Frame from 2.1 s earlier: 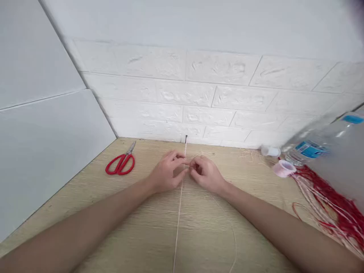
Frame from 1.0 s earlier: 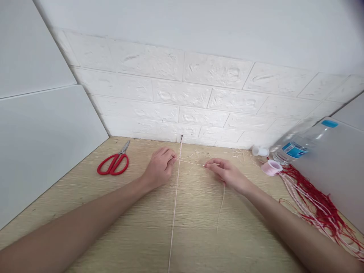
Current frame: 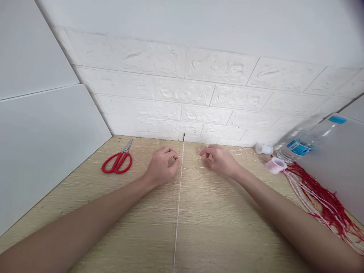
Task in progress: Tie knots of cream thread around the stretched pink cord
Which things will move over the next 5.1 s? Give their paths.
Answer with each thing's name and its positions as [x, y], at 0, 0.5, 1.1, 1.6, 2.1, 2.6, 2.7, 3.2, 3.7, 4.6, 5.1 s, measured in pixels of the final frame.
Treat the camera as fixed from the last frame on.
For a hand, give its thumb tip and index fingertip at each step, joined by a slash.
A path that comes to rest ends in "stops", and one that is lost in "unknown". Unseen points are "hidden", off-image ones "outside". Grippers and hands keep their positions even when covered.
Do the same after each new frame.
cream thread: [192, 158] [192, 157] [187, 168] [187, 167] [185, 169] [186, 163] [185, 163] [184, 167] [183, 168] [182, 168] [180, 165]
left hand: [178, 159]/[178, 163] [178, 158]/[178, 162] [178, 159]/[178, 163] [178, 161]/[178, 163] [179, 160]/[178, 163] [180, 160]/[177, 164] [180, 160]/[176, 165] [179, 165]/[179, 164] [180, 167]/[179, 167] [178, 164]/[179, 165] [174, 151]/[173, 155]
right hand: [207, 159]/[201, 157] [203, 157]/[205, 160] [196, 174]/[194, 164] [194, 190]/[187, 187] [191, 181]/[189, 181] [188, 186]/[187, 185] [188, 184]/[186, 183] [187, 185]/[181, 177] stops

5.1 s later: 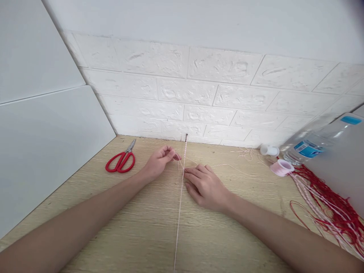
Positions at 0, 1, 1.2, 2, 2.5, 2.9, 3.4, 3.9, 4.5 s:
left hand: [176, 151]/[175, 155] [174, 169]/[169, 169] [175, 168]/[167, 170] [167, 150]/[167, 150] [165, 153]/[169, 145] [177, 165]/[179, 164] [177, 164]/[176, 164] [176, 163]/[173, 165] [178, 166]/[172, 166]
right hand: [188, 185]/[182, 177] [189, 184]/[182, 175] [188, 185]/[182, 175] [188, 184]/[183, 175] [188, 184]/[183, 175] [188, 185]/[182, 176] [189, 185]/[182, 176] [189, 185]/[182, 177] [196, 174]/[191, 170]

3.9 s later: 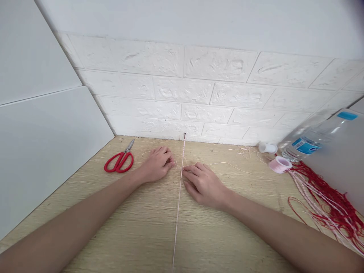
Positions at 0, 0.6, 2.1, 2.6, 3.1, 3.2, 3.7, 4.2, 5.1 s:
cream thread: [180, 167] [182, 167] [182, 164] [183, 163] [182, 164] [183, 163] [183, 161] stops
left hand: [175, 163]/[171, 164] [176, 165]/[171, 166] [171, 163]/[172, 163] [176, 164]/[177, 163] [174, 163]/[171, 167] [173, 163]/[169, 167] [169, 159]/[166, 163] [174, 160]/[175, 155] [178, 159]/[179, 161]
right hand: [187, 183]/[181, 176] [195, 173]/[189, 169] [192, 180]/[194, 181] [192, 172]/[189, 169] [193, 170]/[192, 175] [193, 169]/[193, 175] [196, 167]/[196, 169] [194, 167]/[192, 163] [187, 162]/[188, 165]

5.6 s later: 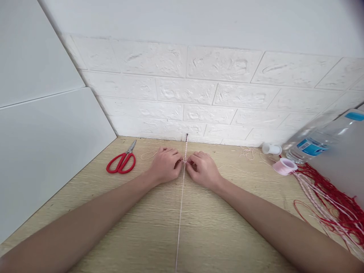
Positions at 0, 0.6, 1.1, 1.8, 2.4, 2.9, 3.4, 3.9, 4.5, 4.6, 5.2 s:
left hand: [181, 162]/[181, 164] [181, 161]/[178, 166] [182, 159]/[180, 161] [182, 160]/[177, 165] [180, 159]/[177, 165] [180, 160]/[176, 165] [180, 159]/[174, 165] [179, 158]/[174, 164] [181, 161]/[173, 167] [183, 163]/[174, 169] [190, 178]/[183, 178]

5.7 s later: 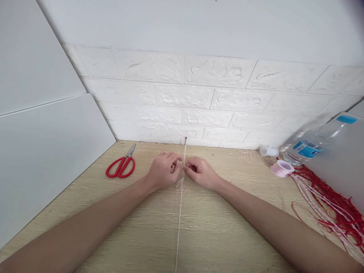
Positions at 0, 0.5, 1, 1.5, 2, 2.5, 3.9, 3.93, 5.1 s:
cream thread: [182, 173] [183, 173] [185, 169] [192, 166] [202, 170] [198, 175] [193, 173] [192, 173] [188, 174]
left hand: [178, 164]/[182, 163] [181, 166]/[185, 167] [180, 166]/[182, 169] [183, 168]/[182, 170] [182, 168]/[179, 172] [180, 171]/[179, 173] [179, 169]/[178, 173] [179, 169]/[178, 173] [182, 166]/[175, 173]
right hand: [186, 168]/[192, 174] [186, 170]/[192, 176] [192, 175]/[191, 176] [206, 173]/[204, 175] [224, 166]/[231, 177] [239, 178]/[244, 179] [212, 196]/[200, 194] [211, 198]/[199, 197] [193, 196]/[192, 195]

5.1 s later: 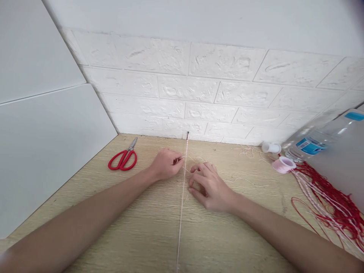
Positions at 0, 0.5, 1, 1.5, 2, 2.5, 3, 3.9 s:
left hand: [183, 160]/[177, 167] [183, 161]/[177, 167] [183, 162]/[176, 167] [183, 167]/[180, 168] [184, 172]/[183, 170] [185, 168]/[180, 168] [176, 143]/[175, 148] [173, 150]/[176, 147]
right hand: [194, 189]/[193, 188] [195, 180]/[196, 182] [192, 186]/[192, 186] [195, 175]/[196, 178] [195, 175]/[196, 178] [195, 176]/[195, 179] [195, 176]/[196, 179] [197, 177]/[197, 176]

